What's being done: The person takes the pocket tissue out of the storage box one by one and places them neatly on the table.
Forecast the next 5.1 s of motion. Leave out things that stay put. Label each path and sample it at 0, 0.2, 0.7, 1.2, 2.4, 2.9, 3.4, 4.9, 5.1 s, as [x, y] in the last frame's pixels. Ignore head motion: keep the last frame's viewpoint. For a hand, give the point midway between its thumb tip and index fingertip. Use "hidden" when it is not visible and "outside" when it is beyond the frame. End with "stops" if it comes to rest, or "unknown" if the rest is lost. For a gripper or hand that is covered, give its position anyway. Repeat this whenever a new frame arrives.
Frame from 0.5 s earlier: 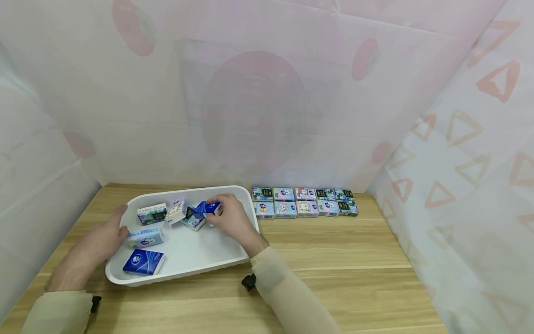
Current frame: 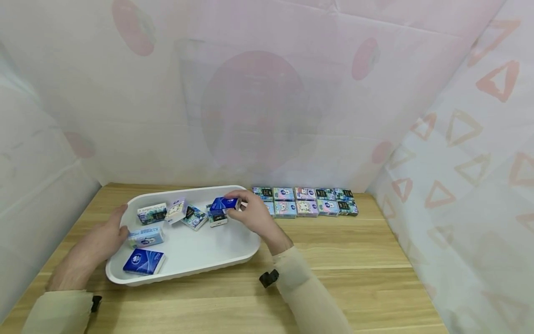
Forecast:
dark blue pocket tissue pack: [224, 204] [232, 205] [251, 204] [270, 208] [268, 223] stops
right hand: [219, 205] [227, 204] [246, 203] [265, 205] [259, 223] [260, 223] [265, 227] [251, 206] [244, 204]

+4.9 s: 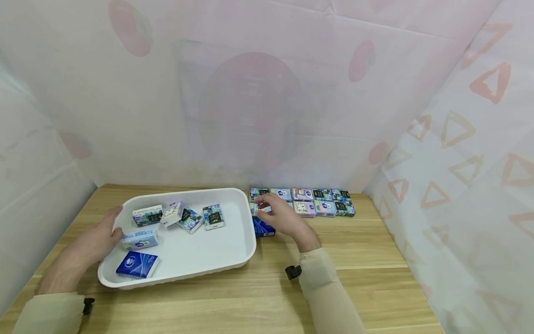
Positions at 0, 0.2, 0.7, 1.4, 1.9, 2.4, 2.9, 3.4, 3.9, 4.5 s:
blue-green floral tissue pack with black label: [213, 217] [213, 217] [213, 217] [213, 216] [213, 216] [212, 220] [211, 224] [212, 223] [218, 217] [241, 211]
right hand: [248, 207] [240, 206] [224, 207] [204, 209] [199, 217] [199, 229] [204, 232] [206, 226] [210, 219] [232, 212]

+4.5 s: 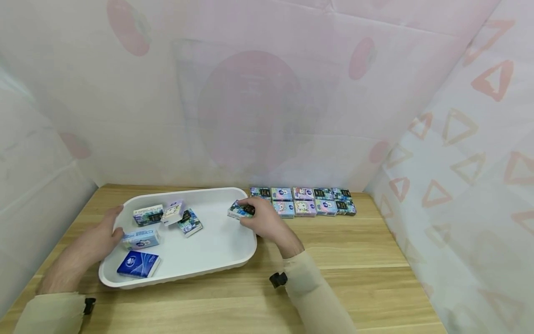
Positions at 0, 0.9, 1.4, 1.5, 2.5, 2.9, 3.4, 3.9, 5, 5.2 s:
blue-green floral tissue pack with black label: [241, 211] [276, 209] [284, 218] [286, 220] [285, 225] [285, 226] [285, 226] hidden [286, 225] [286, 225]
right hand: [233, 211] [266, 210] [275, 219] [277, 220] [278, 229] [278, 229] [274, 226] [258, 210] [196, 216] [190, 219]

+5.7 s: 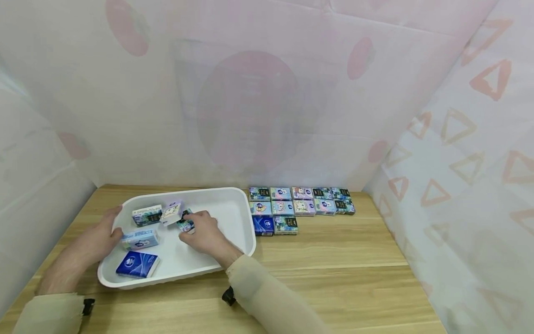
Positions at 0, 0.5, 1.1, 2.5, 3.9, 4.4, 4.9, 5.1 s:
blue-green floral tissue pack with black label: [187, 222] [187, 223] [188, 229] [226, 213] [295, 209] [308, 211] [312, 220] [313, 222]
right hand: [176, 225] [179, 232] [185, 237] [221, 217] [287, 211] [300, 212] [305, 220] [304, 222]

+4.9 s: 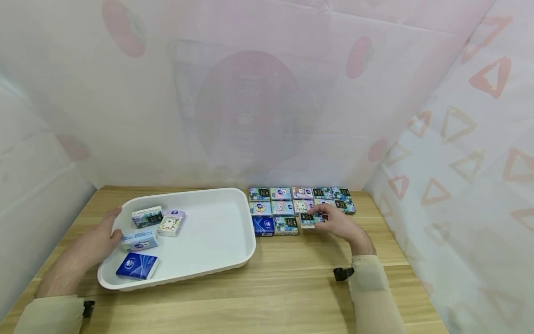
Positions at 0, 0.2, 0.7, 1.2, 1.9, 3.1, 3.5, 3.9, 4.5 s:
right hand: [305, 220] [304, 222] [302, 225] [302, 225] [291, 206] [219, 229] [194, 231] [174, 234] [155, 236]

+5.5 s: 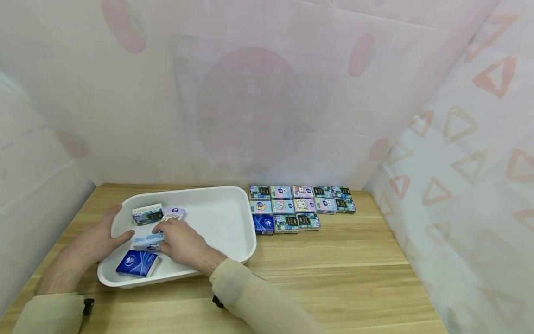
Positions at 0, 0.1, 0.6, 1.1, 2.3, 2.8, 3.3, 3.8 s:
light blue pocket tissue pack: [149, 241] [149, 241] [164, 237] [187, 225] [261, 200] [286, 197] [308, 200] [328, 207]
right hand: [152, 239] [153, 238] [164, 233] [186, 218] [260, 190] [287, 189] [308, 191] [327, 201]

